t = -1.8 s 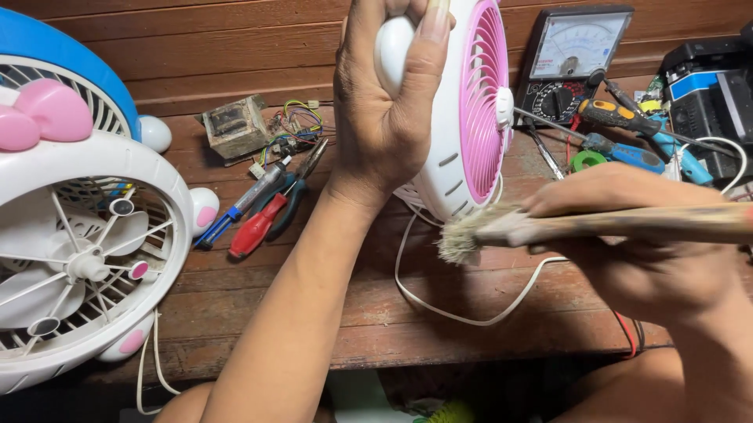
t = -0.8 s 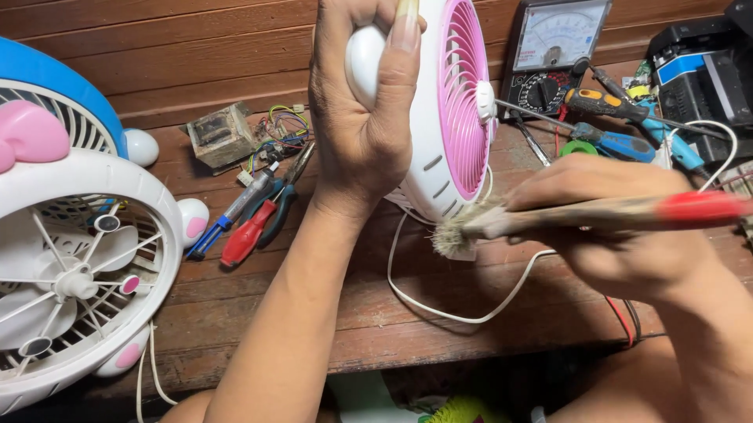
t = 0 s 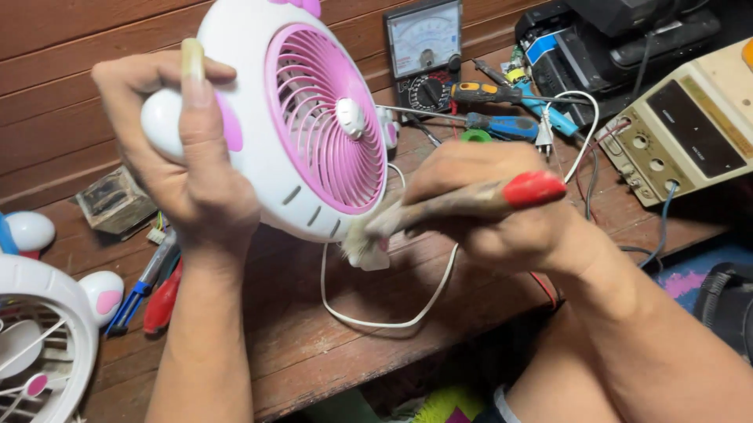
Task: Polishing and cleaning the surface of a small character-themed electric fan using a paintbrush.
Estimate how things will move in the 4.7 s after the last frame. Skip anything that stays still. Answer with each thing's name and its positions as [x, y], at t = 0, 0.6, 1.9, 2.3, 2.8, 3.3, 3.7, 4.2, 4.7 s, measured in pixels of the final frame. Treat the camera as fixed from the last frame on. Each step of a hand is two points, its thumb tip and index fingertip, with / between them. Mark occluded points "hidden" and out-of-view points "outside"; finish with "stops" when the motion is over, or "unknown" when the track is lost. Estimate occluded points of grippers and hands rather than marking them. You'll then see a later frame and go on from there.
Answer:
white fan with pink grille: [294, 123] [295, 117] [279, 121] [273, 122] [259, 141] [304, 142] [299, 164] [269, 221] [274, 218]
wooden paintbrush with red tip: [453, 207] [420, 203] [439, 184] [438, 187] [519, 96] [545, 69] [570, 63] [590, 65] [555, 119]
left hand: [193, 81]/[192, 82] [188, 95]/[185, 96] [165, 106]/[167, 101] [164, 111]/[166, 105] [274, 201]/[194, 135] [348, 189]/[327, 199] [254, 208]/[186, 166] [84, 216]/[18, 218] [80, 191]/[83, 201]
right hand: [431, 207]/[408, 211] [427, 210]/[394, 211] [404, 206]/[392, 198] [410, 213]/[396, 201] [469, 105]/[495, 90] [500, 70]/[527, 65] [520, 61]/[549, 54] [581, 81]/[628, 40] [517, 113]/[552, 80]

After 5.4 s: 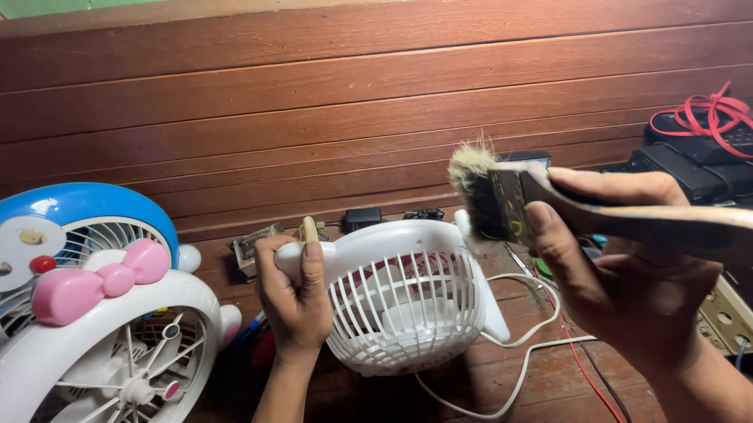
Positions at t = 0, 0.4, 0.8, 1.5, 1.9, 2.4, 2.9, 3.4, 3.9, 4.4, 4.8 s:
white fan with pink grille: [402, 296] [390, 293] [388, 299] [390, 304] [390, 306] [393, 301] [402, 297] [400, 291] [402, 287] [399, 284] [398, 282]
wooden paintbrush with red tip: [594, 215] [578, 272] [541, 281] [514, 230] [462, 228] [547, 255] [607, 267] [614, 273] [603, 274] [573, 279] [629, 266]
left hand: [309, 247]/[300, 253] [307, 248]/[298, 251] [311, 267]/[299, 268] [302, 273]/[301, 270] [288, 275]/[301, 267] [288, 272]/[297, 264] [333, 259]/[312, 262] [323, 247]/[318, 254] [316, 244]/[303, 252] [316, 241]/[307, 250] [310, 241]/[303, 257]
right hand: [539, 216]/[563, 185] [524, 278]/[534, 243] [515, 294]/[521, 280] [494, 246]/[487, 215] [430, 252]/[419, 236] [520, 265]/[505, 242] [595, 276]/[586, 262] [574, 274]/[572, 262] [562, 278]/[555, 270] [552, 280]/[545, 270] [587, 268]/[582, 254]

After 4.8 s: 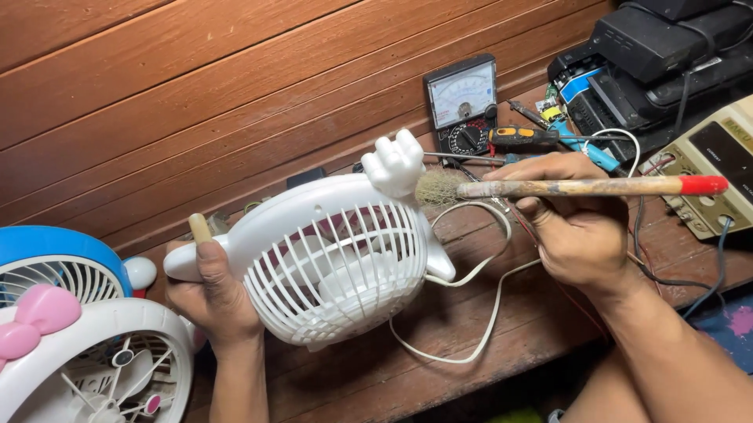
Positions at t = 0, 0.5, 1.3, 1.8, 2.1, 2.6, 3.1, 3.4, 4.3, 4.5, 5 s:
white fan with pink grille: [329, 256] [319, 242] [307, 226] [305, 222] [307, 221] [304, 226] [303, 225] [308, 225] [308, 224] [311, 220] [299, 223]
wooden paintbrush with red tip: [565, 188] [529, 158] [473, 144] [465, 150] [477, 141] [469, 148] [474, 151] [490, 142] [489, 144] [487, 146] [460, 267]
left hand: [203, 245]/[214, 258] [196, 225]/[180, 202] [188, 179]/[209, 196] [187, 186]/[185, 170] [183, 187]/[195, 183] [185, 193]/[175, 174] [182, 195]/[179, 179] [190, 185]/[209, 202] [186, 194]/[185, 172] [186, 195]/[186, 173] [182, 195]/[193, 185]
right hand: [516, 201]/[515, 182] [495, 171]/[496, 161] [449, 152]/[450, 141] [446, 158]/[443, 150] [456, 151]/[455, 142] [458, 158]/[454, 150] [453, 157]/[450, 146] [453, 150]/[451, 142] [460, 159]/[462, 152] [454, 159]/[457, 150] [419, 247]/[414, 230]

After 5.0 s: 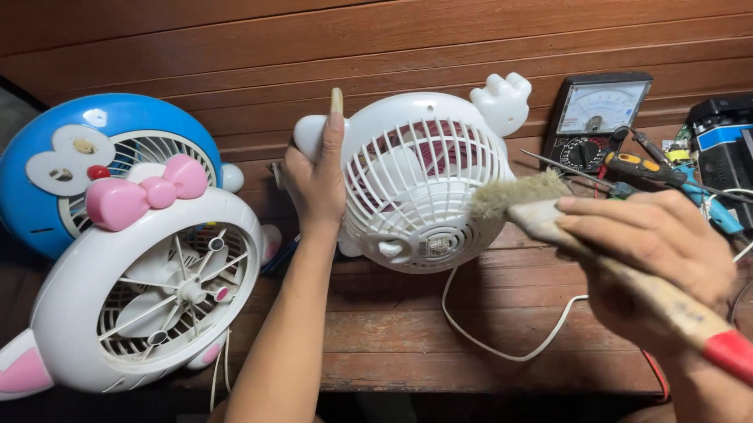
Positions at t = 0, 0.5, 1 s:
wooden paintbrush with red tip: [612, 268] [491, 293] [514, 283]
left hand: [335, 118]/[337, 113] [330, 120]/[335, 141] [328, 122]/[333, 141]
right hand: [570, 236]/[568, 219] [459, 277]/[454, 255] [478, 259]/[482, 235]

